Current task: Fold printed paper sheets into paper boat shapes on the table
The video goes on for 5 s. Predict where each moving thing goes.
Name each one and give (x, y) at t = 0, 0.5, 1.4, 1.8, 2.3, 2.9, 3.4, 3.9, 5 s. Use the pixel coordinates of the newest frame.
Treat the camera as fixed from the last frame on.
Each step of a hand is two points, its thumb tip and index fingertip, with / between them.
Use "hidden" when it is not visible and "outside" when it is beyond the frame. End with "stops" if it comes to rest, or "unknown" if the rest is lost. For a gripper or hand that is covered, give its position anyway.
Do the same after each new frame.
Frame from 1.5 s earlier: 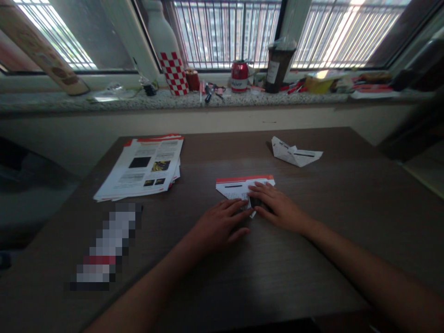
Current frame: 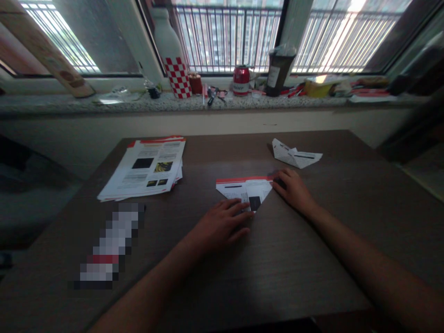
partly folded printed paper sheet with red stripe: (246, 191) (245, 188) (244, 206) stops
left hand: (248, 231)/(255, 216) (239, 213)/(243, 197) (242, 219)/(244, 201) (243, 222)/(246, 201) (241, 228)/(246, 204) (240, 219)/(246, 207) (237, 217)/(237, 214) (230, 208)/(229, 211) (230, 207)/(246, 202)
right hand: (273, 183)/(270, 180) (270, 200)/(258, 198) (262, 206)/(249, 194) (258, 216)/(248, 202) (259, 223)/(249, 203) (258, 216)/(249, 206) (257, 213)/(250, 208) (258, 206)/(255, 207) (255, 203)/(248, 200)

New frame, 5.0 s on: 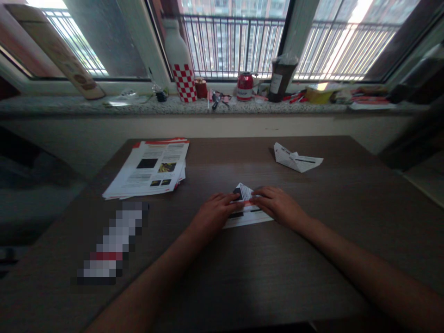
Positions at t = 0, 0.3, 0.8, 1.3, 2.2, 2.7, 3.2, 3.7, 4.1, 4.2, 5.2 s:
partly folded printed paper sheet with red stripe: (246, 208) (245, 210) (248, 211) (255, 208) stops
left hand: (231, 208)/(247, 204) (231, 215)/(247, 204) (242, 220)/(248, 210) (249, 227)/(253, 213) (251, 228)/(254, 210) (254, 228)/(255, 208) (255, 227)/(256, 207) (255, 225)/(256, 206) (255, 224)/(257, 207) (255, 224)/(257, 207) (252, 220)/(253, 204)
right hand: (256, 206)/(250, 203) (257, 211)/(247, 201) (258, 217)/(248, 204) (263, 215)/(251, 204) (264, 217)/(252, 205) (266, 215)/(255, 206) (267, 214)/(257, 205) (266, 207)/(257, 205) (260, 199)/(259, 200) stops

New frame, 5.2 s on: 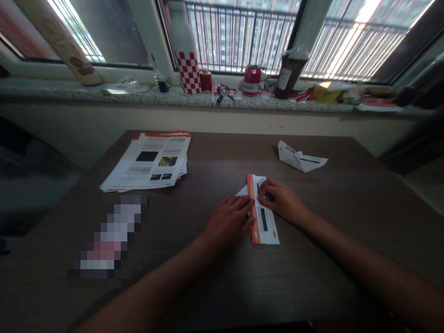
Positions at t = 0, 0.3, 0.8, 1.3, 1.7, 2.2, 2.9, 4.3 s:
partly folded printed paper sheet with red stripe: (257, 207) (256, 207) (257, 206) (256, 207) (254, 204) (251, 200) stops
left hand: (254, 217)/(256, 202) (254, 217)/(255, 202) (253, 218)/(255, 202) (252, 217)/(254, 202) (250, 211)/(252, 199) (248, 209)/(250, 195) stops
right hand: (260, 198)/(260, 199) (259, 194)/(260, 195) (255, 181)/(257, 183) (254, 171)/(255, 173) (258, 190)/(258, 191) (254, 191)/(254, 192) (256, 205)/(257, 205) (266, 234)/(253, 218)

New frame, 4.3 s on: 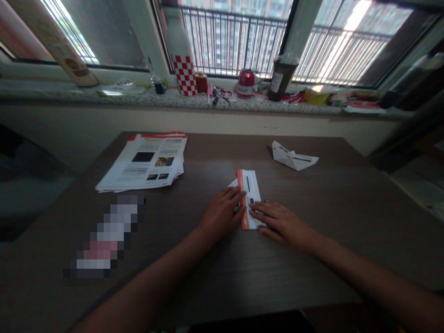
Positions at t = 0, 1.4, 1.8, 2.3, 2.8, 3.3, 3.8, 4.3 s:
left hand: (244, 207)/(246, 193) (242, 221)/(249, 203) (239, 211)/(243, 198) (236, 207)/(241, 200) (224, 205)/(234, 198) (226, 190)/(228, 184) (224, 192)/(225, 176) (244, 226)/(253, 212)
right hand: (261, 231)/(249, 215) (262, 198)/(254, 183) (259, 202)/(254, 187) (259, 209)/(252, 195) (266, 199)/(257, 194) (275, 187)/(269, 184) (263, 192)/(260, 187) (263, 195)/(257, 189)

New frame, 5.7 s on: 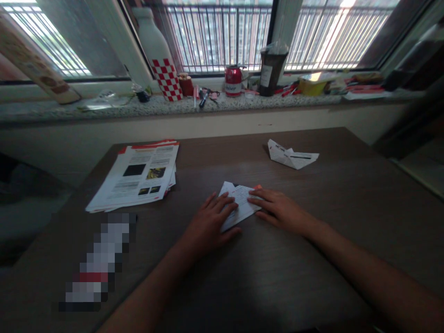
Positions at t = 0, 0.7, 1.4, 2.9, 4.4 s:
partly folded printed paper sheet with red stripe: (238, 203) (239, 200) (237, 199) (237, 195) (250, 214)
left hand: (238, 230)/(239, 208) (233, 218)/(236, 212) (229, 218)/(233, 212) (225, 200)/(230, 198) (250, 240)/(254, 218)
right hand: (257, 215)/(246, 201) (258, 219)/(248, 206) (258, 211)/(252, 208) (252, 197)/(249, 194) (261, 222)/(248, 213)

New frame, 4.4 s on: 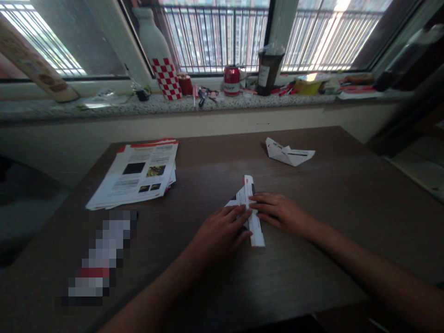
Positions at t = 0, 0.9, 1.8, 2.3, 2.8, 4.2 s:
left hand: (250, 234)/(253, 213) (253, 233)/(252, 215) (255, 228)/(252, 200) (255, 227)/(253, 200) (255, 223)/(253, 201) (253, 218)/(253, 201)
right hand: (260, 217)/(247, 208) (256, 203)/(247, 198) (253, 197)/(245, 183) (253, 197)/(243, 185) (253, 197)/(244, 185) (256, 212)/(246, 194)

